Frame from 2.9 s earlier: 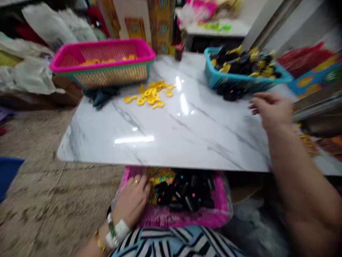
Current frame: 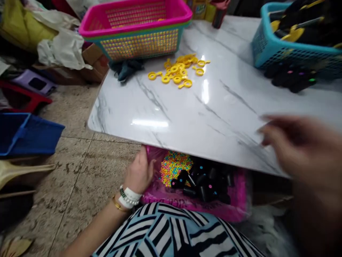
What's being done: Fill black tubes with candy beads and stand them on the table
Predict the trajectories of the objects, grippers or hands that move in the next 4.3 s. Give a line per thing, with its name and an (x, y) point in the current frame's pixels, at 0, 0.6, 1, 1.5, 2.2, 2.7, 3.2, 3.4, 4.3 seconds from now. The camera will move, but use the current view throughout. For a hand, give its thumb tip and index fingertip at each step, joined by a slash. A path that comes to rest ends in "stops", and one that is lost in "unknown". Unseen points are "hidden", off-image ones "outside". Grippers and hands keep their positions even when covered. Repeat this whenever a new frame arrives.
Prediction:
pink plastic-lined basket of candy beads: (193, 184) (195, 185) (195, 182) (194, 182) (185, 175) (189, 178) (194, 182) stops
black tube: hidden hidden (180, 177) (175, 171) (339, 91) outside (319, 86) stops
black tube: hidden hidden hidden hidden hidden hidden (183, 185) (181, 184) (192, 179)
left hand: (154, 159)/(145, 143) (151, 165)/(147, 146) (150, 162)/(147, 146) (151, 163)/(148, 147) (146, 160)/(143, 146) unknown

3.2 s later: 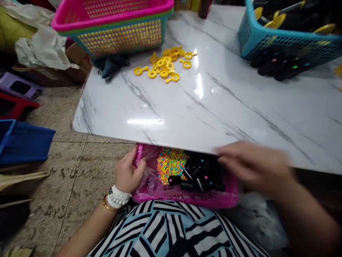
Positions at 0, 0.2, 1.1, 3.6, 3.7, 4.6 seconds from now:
pink plastic-lined basket of candy beads: (186, 176) (187, 176) (186, 174) hidden (179, 173) (184, 176)
black tube: (175, 181) (174, 180) (181, 173) (293, 75) (293, 75) hidden
right hand: (228, 157)/(221, 147) (176, 184)/(173, 179) (185, 180)/(178, 172) (303, 76)/(316, 68) (308, 78)/(324, 69) (177, 171)/(168, 161)

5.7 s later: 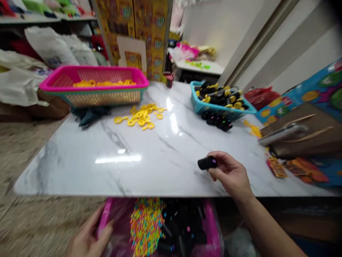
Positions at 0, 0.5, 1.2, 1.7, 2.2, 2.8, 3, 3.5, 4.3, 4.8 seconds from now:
pink plastic-lined basket of candy beads: (159, 228) (161, 231) (164, 234) (161, 232) (159, 230) (156, 240) (156, 229) (144, 236) (150, 233) (149, 233)
black tube: (207, 163) (215, 134) (167, 219) (198, 163) (218, 126) hidden hidden hidden hidden hidden
black tube: hidden hidden hidden hidden hidden hidden hidden (144, 222) (141, 231) (140, 235)
right hand: (207, 166)/(208, 157) (215, 137)/(216, 131) (178, 218)/(169, 213) (199, 167)/(201, 157) (219, 125)/(221, 129) (169, 216)/(164, 210) (167, 209)/(165, 210) (152, 223)/(150, 223) (147, 234)/(140, 227) (150, 239)/(143, 229)

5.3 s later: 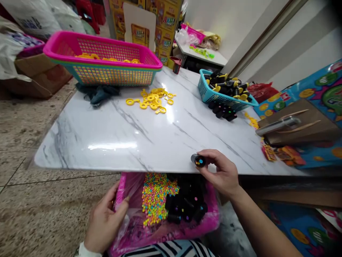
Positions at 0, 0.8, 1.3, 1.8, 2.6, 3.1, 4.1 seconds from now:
pink plastic-lined basket of candy beads: (166, 208) (164, 210) (165, 199) (166, 202) (169, 204) (169, 202) (166, 208)
black tube: (198, 161) (180, 185) (223, 128) (225, 117) hidden hidden hidden
black tube: hidden hidden hidden hidden (170, 204) (151, 200) (194, 166)
right hand: (200, 165)/(200, 156) (182, 193)/(179, 180) (222, 133)/(225, 129) (225, 123)/(228, 124) (184, 204)/(176, 205) (154, 202)/(150, 195) (199, 169)/(194, 160)

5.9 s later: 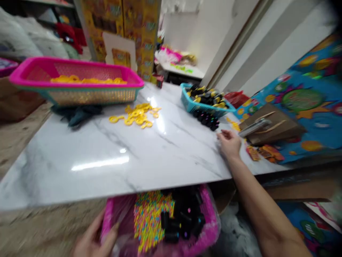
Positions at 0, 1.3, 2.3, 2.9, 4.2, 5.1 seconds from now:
pink plastic-lined basket of candy beads: hidden (163, 220) (158, 224) (159, 221) (160, 227) (159, 223)
black tube: hidden (152, 208) (150, 210) (140, 229) (188, 147) (189, 147)
right hand: (218, 132)/(219, 130) (161, 211)/(150, 204) (154, 212)/(151, 207) (147, 230)/(137, 225) (187, 152)/(191, 147) (158, 216)/(157, 194)

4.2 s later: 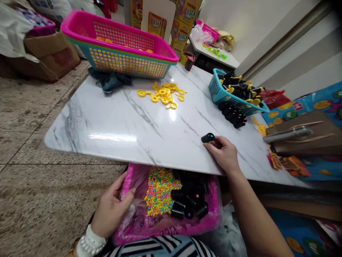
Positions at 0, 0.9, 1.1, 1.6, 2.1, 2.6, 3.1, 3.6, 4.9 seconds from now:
pink plastic-lined basket of candy beads: (168, 202) (170, 198) (171, 197) (168, 195) (168, 198) (171, 197) (169, 196) (170, 194) (170, 198)
black tube: hidden (163, 188) (156, 190) (150, 197) (189, 188) (213, 146) stops
black tube: hidden (155, 179) (155, 179) (155, 179) (155, 179) (155, 179) (153, 191) (150, 193) (222, 148)
right hand: (206, 142)/(210, 139) (166, 193)/(167, 175) (165, 193)/(157, 182) (156, 199)/(149, 192) (188, 190)/(186, 178) (208, 170)/(215, 159) (158, 196)/(155, 178) (159, 193)/(157, 186) (220, 153)/(224, 147)

